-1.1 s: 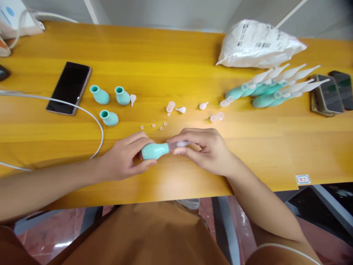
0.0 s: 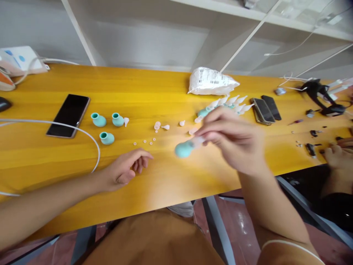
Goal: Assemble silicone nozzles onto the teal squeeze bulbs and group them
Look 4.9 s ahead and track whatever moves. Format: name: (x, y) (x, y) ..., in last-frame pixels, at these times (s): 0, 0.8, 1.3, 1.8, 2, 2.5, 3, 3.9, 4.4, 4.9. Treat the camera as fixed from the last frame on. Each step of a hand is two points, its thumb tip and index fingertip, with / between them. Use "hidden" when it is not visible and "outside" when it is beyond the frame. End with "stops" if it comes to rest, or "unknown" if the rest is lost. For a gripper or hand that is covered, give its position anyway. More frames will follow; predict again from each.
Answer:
teal squeeze bulb with nozzle: (189, 146) (231, 115) stops
left hand: (133, 175)/(153, 160) (147, 168)/(150, 171) (151, 173)/(148, 176) (150, 170)/(144, 177) (148, 171)/(147, 175) (148, 174)/(133, 182) (142, 176)/(136, 182) (142, 177)/(139, 182) (146, 169)/(141, 177) (146, 169)/(141, 176)
right hand: (202, 133)/(194, 134) (235, 104)/(235, 103) (237, 103)/(238, 102) unknown

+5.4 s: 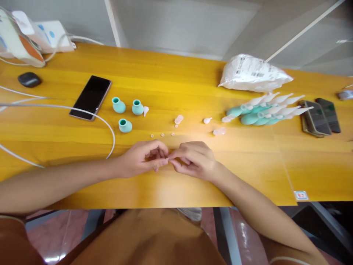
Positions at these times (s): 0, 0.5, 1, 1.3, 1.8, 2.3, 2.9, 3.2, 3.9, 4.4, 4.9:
white silicone nozzle tip: hidden hidden hidden (187, 139) (178, 143) (172, 149) (170, 151) stops
small translucent valve ring: (168, 159) (168, 158) (167, 156) (167, 156) (167, 154) (164, 150) (165, 151) hidden hidden hidden hidden
left hand: (169, 163)/(165, 159) (170, 162)/(167, 161) (169, 161)/(166, 157) (169, 162)/(165, 157) (169, 158)/(166, 154) (167, 155)/(165, 152) (170, 154)/(165, 152) (172, 161)/(162, 158) (173, 162)/(162, 156) (173, 162)/(162, 157) (169, 154)/(162, 154)
right hand: (170, 159)/(170, 160) (169, 160)/(169, 158) (184, 143)/(171, 140) (183, 143)/(176, 134) (179, 146)/(180, 146) (178, 150)/(180, 148) (176, 153)/(179, 152) (176, 155)/(180, 154) (173, 156)/(171, 152) (174, 157)/(170, 153) (175, 153)/(172, 151)

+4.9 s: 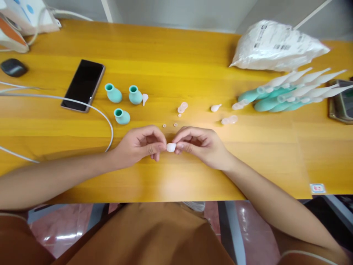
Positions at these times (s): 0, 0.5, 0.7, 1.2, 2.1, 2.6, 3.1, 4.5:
white silicone nozzle tip: (171, 147) (169, 153) (165, 153) (164, 148) (164, 148) (162, 152) (165, 150) hidden
clear plastic connector: (183, 107) (183, 107) (183, 107) (183, 107) (181, 125) (169, 151) (164, 140) (166, 145)
small translucent valve ring: (175, 124) (175, 124) (175, 124) (175, 124) (175, 124) (175, 124) (174, 124) (176, 144)
left hand: (170, 148)/(163, 147) (170, 158)/(169, 152) (167, 158)/(166, 152) (166, 149)/(165, 148) (168, 150)/(168, 139) (170, 156)/(170, 150) (167, 147)/(165, 136) (170, 154)/(166, 149)
right hand: (177, 146)/(174, 144) (171, 156)/(168, 153) (174, 150)/(172, 149) (197, 119)/(188, 105) (185, 130)/(185, 129) (174, 156)/(172, 152) (179, 129)/(172, 125) (177, 151)/(174, 145)

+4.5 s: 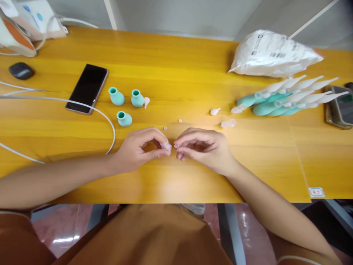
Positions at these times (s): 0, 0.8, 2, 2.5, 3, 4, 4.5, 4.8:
white silicone nozzle tip: hidden hidden hidden hidden hidden (166, 150) (181, 137) (185, 134)
clear plastic connector: (167, 147) (166, 147) (169, 148) (166, 145) (166, 145) (163, 141) (165, 139) (166, 141)
left hand: (171, 156)/(167, 151) (171, 157)/(165, 150) (171, 158)/(165, 150) (170, 149)/(158, 143) (171, 148)/(157, 143) (169, 141)/(157, 136) (169, 142)/(160, 133) (171, 148)/(165, 138)
right hand: (177, 153)/(175, 147) (178, 151)/(174, 146) (173, 156)/(169, 151) (175, 157)/(168, 137) (175, 157)/(167, 138) (164, 159)/(163, 148) (179, 141)/(174, 136) (183, 137)/(180, 135)

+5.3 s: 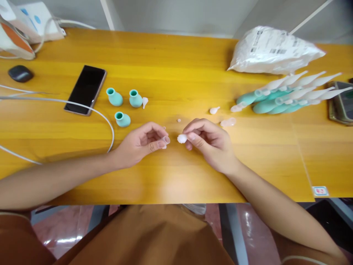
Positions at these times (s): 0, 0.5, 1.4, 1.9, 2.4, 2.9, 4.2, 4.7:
white silicone nozzle tip: (183, 138) (175, 142) (172, 146) (171, 146) (170, 147) (173, 148) (174, 152) (201, 140)
clear plastic connector: (165, 141) (167, 145) (165, 147) (164, 147) (163, 148) (162, 147) (166, 152) (191, 148)
left hand: (168, 144)/(166, 138) (169, 146)/(167, 142) (172, 149)/(167, 145) (173, 149)/(167, 145) (172, 150)/(165, 148) (171, 153)/(165, 145) (169, 157)/(166, 155) (155, 157)/(168, 149)
right hand: (186, 135)/(185, 135) (180, 141)/(178, 140) (182, 147)/(171, 143) (177, 148)/(172, 145) (176, 150)/(169, 146) (176, 154)/(169, 145) (176, 158)/(176, 156) (205, 127)/(204, 143)

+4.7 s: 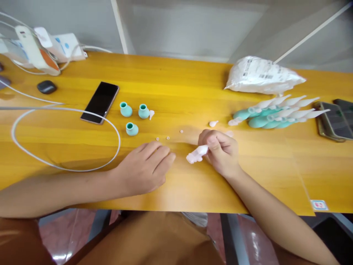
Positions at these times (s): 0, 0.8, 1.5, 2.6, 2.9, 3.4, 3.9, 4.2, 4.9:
white silicone nozzle tip: (202, 150) (202, 143) (188, 143) (186, 155) (184, 157) (184, 158) (183, 160) stops
clear plastic connector: (194, 157) (194, 147) (178, 146) (176, 154) (177, 156) (177, 157) (176, 158) (176, 159) (175, 161)
teal squeeze bulb: (132, 129) (149, 145) (157, 149) (161, 154) (161, 156) (161, 158) (161, 159) stops
left hand: (161, 163)/(173, 156) (146, 149)/(150, 147) (166, 150)/(164, 147) (171, 156)/(166, 154) (171, 159)/(167, 156) (171, 162)/(166, 156) (169, 163)/(167, 157) stops
right hand: (207, 139)/(206, 153) (206, 135)/(202, 146) (192, 144)/(193, 143) (181, 159)/(180, 156) (184, 159)/(182, 159) (183, 161)/(180, 160) (183, 163)/(180, 161) (181, 164)/(179, 161) (179, 165)/(177, 161)

